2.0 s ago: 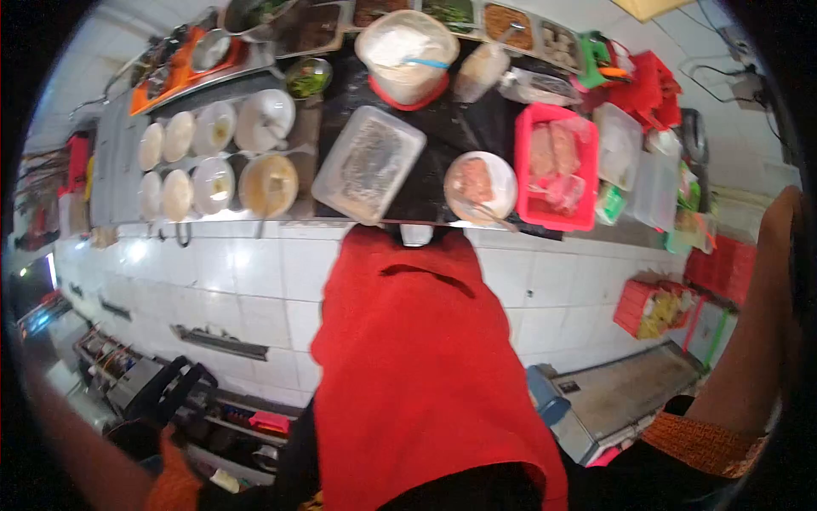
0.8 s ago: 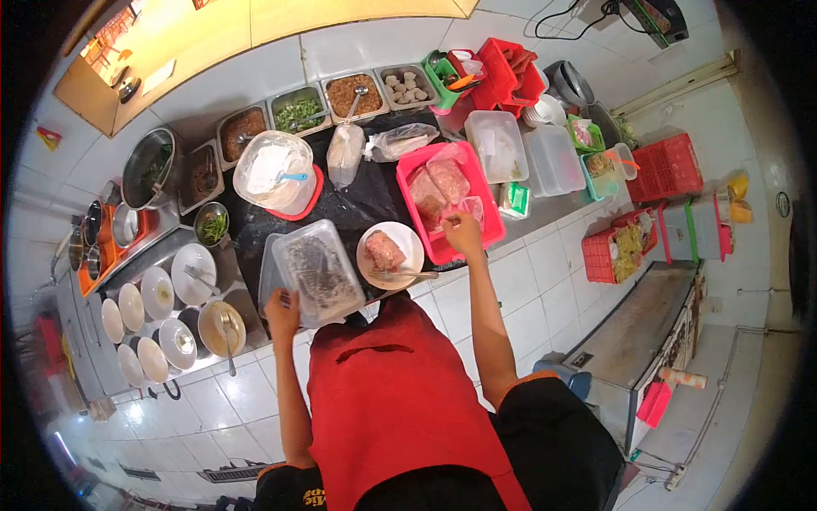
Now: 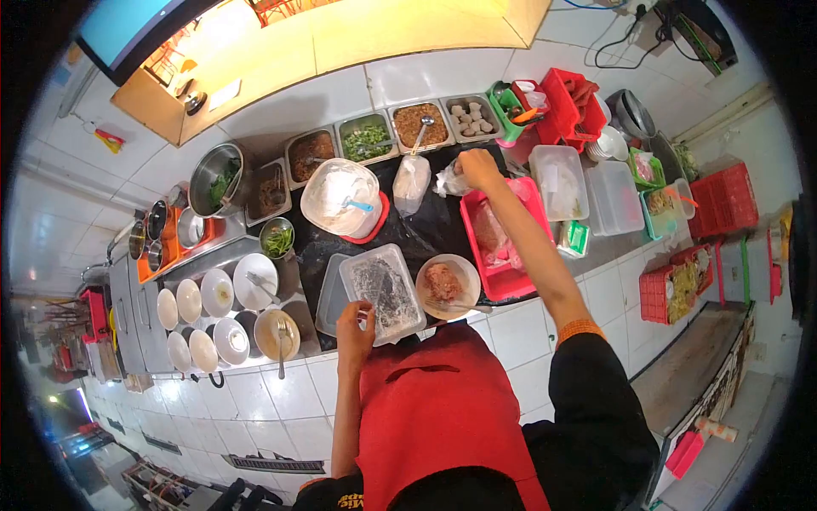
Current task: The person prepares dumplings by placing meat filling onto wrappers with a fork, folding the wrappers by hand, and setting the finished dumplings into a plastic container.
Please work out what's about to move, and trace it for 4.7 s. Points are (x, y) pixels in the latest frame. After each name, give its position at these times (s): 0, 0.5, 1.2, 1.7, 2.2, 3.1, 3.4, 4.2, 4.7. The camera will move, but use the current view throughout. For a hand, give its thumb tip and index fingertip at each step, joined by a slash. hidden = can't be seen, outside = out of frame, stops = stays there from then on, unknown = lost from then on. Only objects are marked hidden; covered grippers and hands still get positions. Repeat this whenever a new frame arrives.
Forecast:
clear plastic container: (382, 293) (381, 289) (371, 280) stops
clear plastic bag: (457, 178) (456, 177) (473, 154) (487, 207) (472, 212) (446, 225) stops
white wrapping paper: hidden hidden (467, 153) (518, 212) (548, 216) (401, 310) (392, 323) (379, 320) (361, 296)
left hand: (371, 311)/(368, 306) (386, 305)/(384, 300) (451, 184)/(426, 164) (446, 179)/(449, 181) (471, 213)/(469, 208) (385, 286)/(405, 291) (376, 298)/(398, 301) (354, 295)/(378, 293) (317, 286)/(358, 269)
right hand: (462, 173)/(463, 172) (470, 181)/(466, 171) (483, 158)/(482, 149) (538, 210)/(535, 204) (564, 204)/(557, 202) (414, 315)/(415, 302) (407, 328)/(404, 316) (430, 324)/(422, 321) (379, 327)/(370, 304)

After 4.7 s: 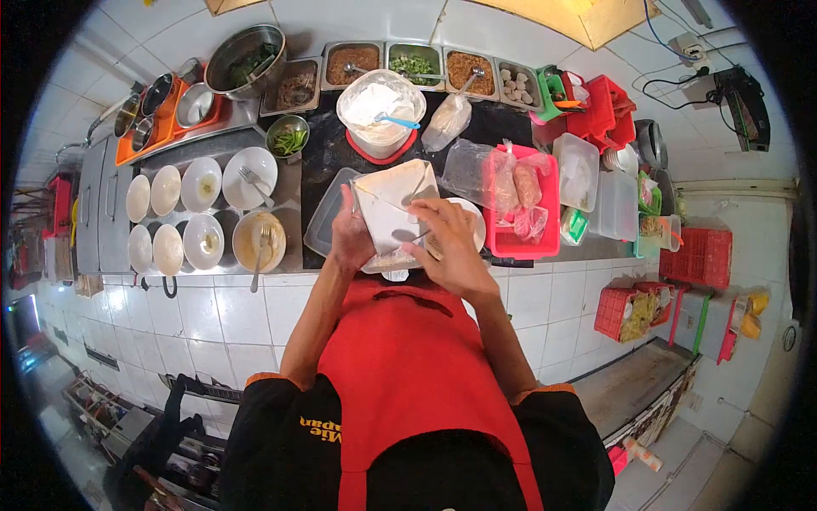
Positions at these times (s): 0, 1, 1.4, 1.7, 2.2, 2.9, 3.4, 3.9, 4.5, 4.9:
white wrapping paper: (394, 208) (398, 248) (402, 244) (421, 231) (480, 146) (441, 157) stops
stack of yellow dumpling wrappers: (414, 247) (415, 226) (417, 227) (467, 218) (556, 211) (455, 211) (395, 197) (405, 198) (394, 214) (398, 203)
left hand: (348, 185)/(398, 179) (360, 196)/(409, 202) (382, 195)/(414, 204) (409, 201)/(432, 204) (469, 153)/(480, 118) (442, 206)/(452, 194) (402, 196)/(403, 182) (410, 206)/(406, 196) (373, 197)/(398, 188) (373, 199)/(398, 185)
right hand: (416, 242)/(417, 214) (433, 207)/(435, 196) (424, 236)/(443, 216) (472, 225)/(491, 209) (571, 215)/(586, 213) (477, 201)/(495, 180) (502, 219)/(508, 209) (457, 230)/(465, 219) (455, 238)/(430, 203) (426, 245)/(431, 209)

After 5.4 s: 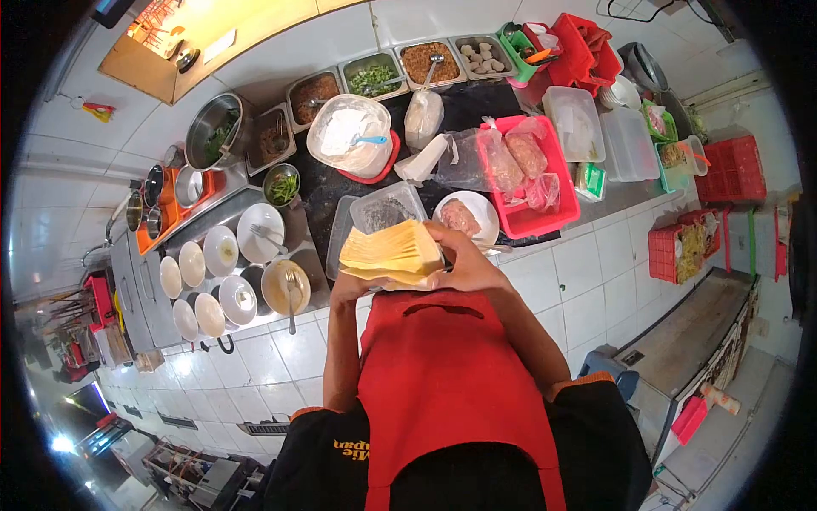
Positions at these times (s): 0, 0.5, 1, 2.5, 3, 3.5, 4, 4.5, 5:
stack of yellow dumpling wrappers: (391, 253) (407, 265) (376, 252) (395, 250) (418, 241) (410, 233) (399, 232) (416, 240) (414, 234)
metal fork: (497, 248) (497, 248) (469, 246) (469, 257) (444, 223) (450, 226) (442, 234) (439, 208) (413, 242)
left hand: (390, 276)/(382, 235) (386, 271)/(402, 238) (356, 245)/(372, 233) (378, 236)/(393, 231) (403, 224)/(422, 217) (400, 231)/(403, 210) (363, 219)/(395, 205) (400, 235)/(411, 218) (402, 235)/(402, 226)
right hand: (420, 287)/(409, 234) (417, 260)/(427, 233) (476, 249)/(480, 242) (481, 260)/(476, 252) (471, 235)/(460, 225) (479, 239)/(463, 222) (473, 244)/(461, 233) (433, 240)/(447, 230) (424, 276)/(424, 251)

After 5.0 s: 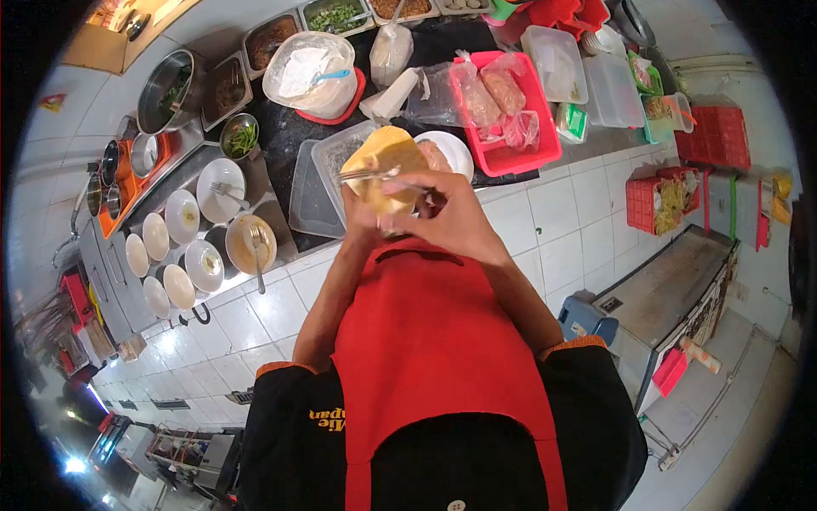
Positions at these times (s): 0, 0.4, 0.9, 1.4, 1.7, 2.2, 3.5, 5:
stack of yellow dumpling wrappers: (383, 170) (352, 189) (353, 193) (351, 193) hidden hidden (373, 185) (374, 190)
metal fork: (382, 174) (451, 187) (444, 190) (442, 196) (443, 180) (428, 165) (408, 151) (382, 160)
left hand: (370, 173)/(369, 164) (308, 191)/(347, 166) (314, 186)/(356, 166) (318, 189)/(354, 169) unknown
right hand: (396, 215)/(395, 186) (460, 193)/(457, 185) (454, 198)/(454, 196) (456, 205)/(452, 196) (467, 194)/(451, 181) (460, 180)/(447, 168) (440, 178)/(433, 163) (404, 171)/(407, 159)

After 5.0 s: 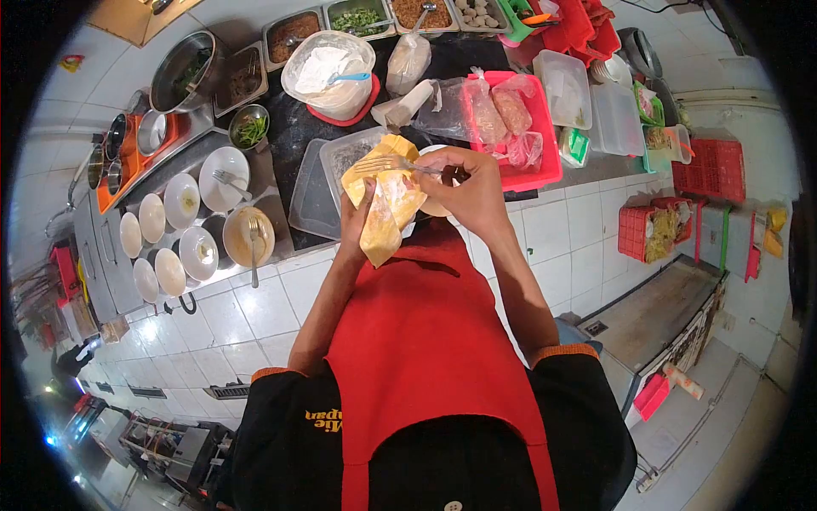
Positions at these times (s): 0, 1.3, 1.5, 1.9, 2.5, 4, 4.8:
stack of yellow dumpling wrappers: (383, 193) (381, 193) (384, 196) (384, 196) (392, 199) (385, 191) (366, 180)
metal fork: (397, 164) (399, 172) (397, 149) (398, 146) (399, 166) (416, 124) (377, 169)
left hand: (366, 181)/(371, 167) (345, 179)/(381, 170) (349, 176)/(386, 165) (352, 178)/(379, 168) (352, 180)/(387, 175) (382, 182)/(385, 161) (365, 170)/(370, 162)
right hand: (417, 176)/(421, 165) (404, 176)/(410, 165) (412, 165)/(417, 156) (412, 174)/(421, 154) (429, 173)/(425, 152) (403, 170)/(409, 151) (381, 190)/(396, 172)

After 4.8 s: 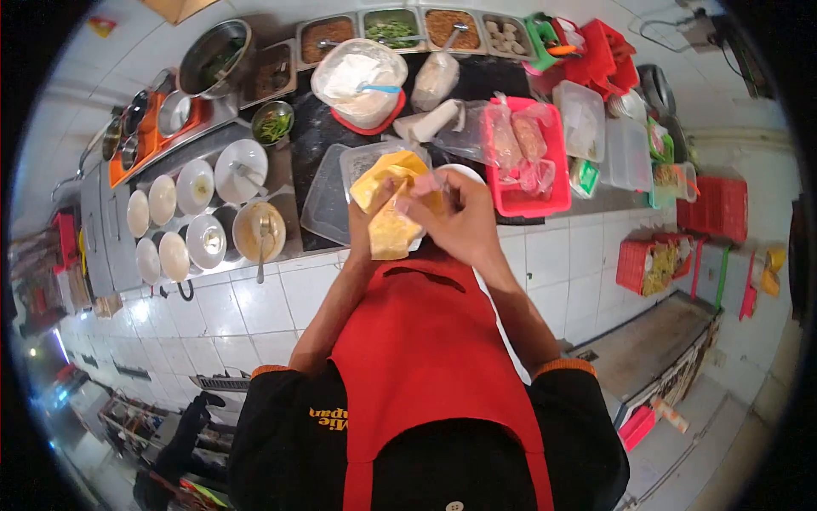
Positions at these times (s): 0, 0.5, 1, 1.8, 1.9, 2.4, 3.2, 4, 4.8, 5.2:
stack of yellow dumpling wrappers: (388, 192) (345, 185) (327, 198) (346, 207) (345, 207) (344, 210) (323, 222) (334, 213) (352, 220) (357, 223)
yellow wrapper with meat filling: hidden hidden hidden hidden hidden hidden (373, 226) (371, 230) (355, 209) (359, 212)
metal fork: (403, 183) (351, 173) (331, 192) (326, 189) (323, 191) (344, 213) (352, 224) (337, 240) (362, 153) (374, 170)
left hand: (389, 182)/(394, 174) (307, 188)/(342, 171) (287, 202)/(319, 183) (304, 203)/(339, 185) (302, 204)/(338, 186) (326, 200)/(348, 192) (310, 205)/(320, 199) (319, 195)/(332, 191) (332, 214)/(348, 200) (333, 210)/(352, 200)
right hand: (405, 204)/(421, 187) (347, 208)/(366, 188) (339, 219)/(349, 196) (348, 195)/(343, 183) (350, 198)/(343, 186) (368, 202)/(356, 199) (396, 219)/(363, 209) (393, 220)/(363, 206) (371, 184)/(373, 175) (376, 188)/(375, 177)

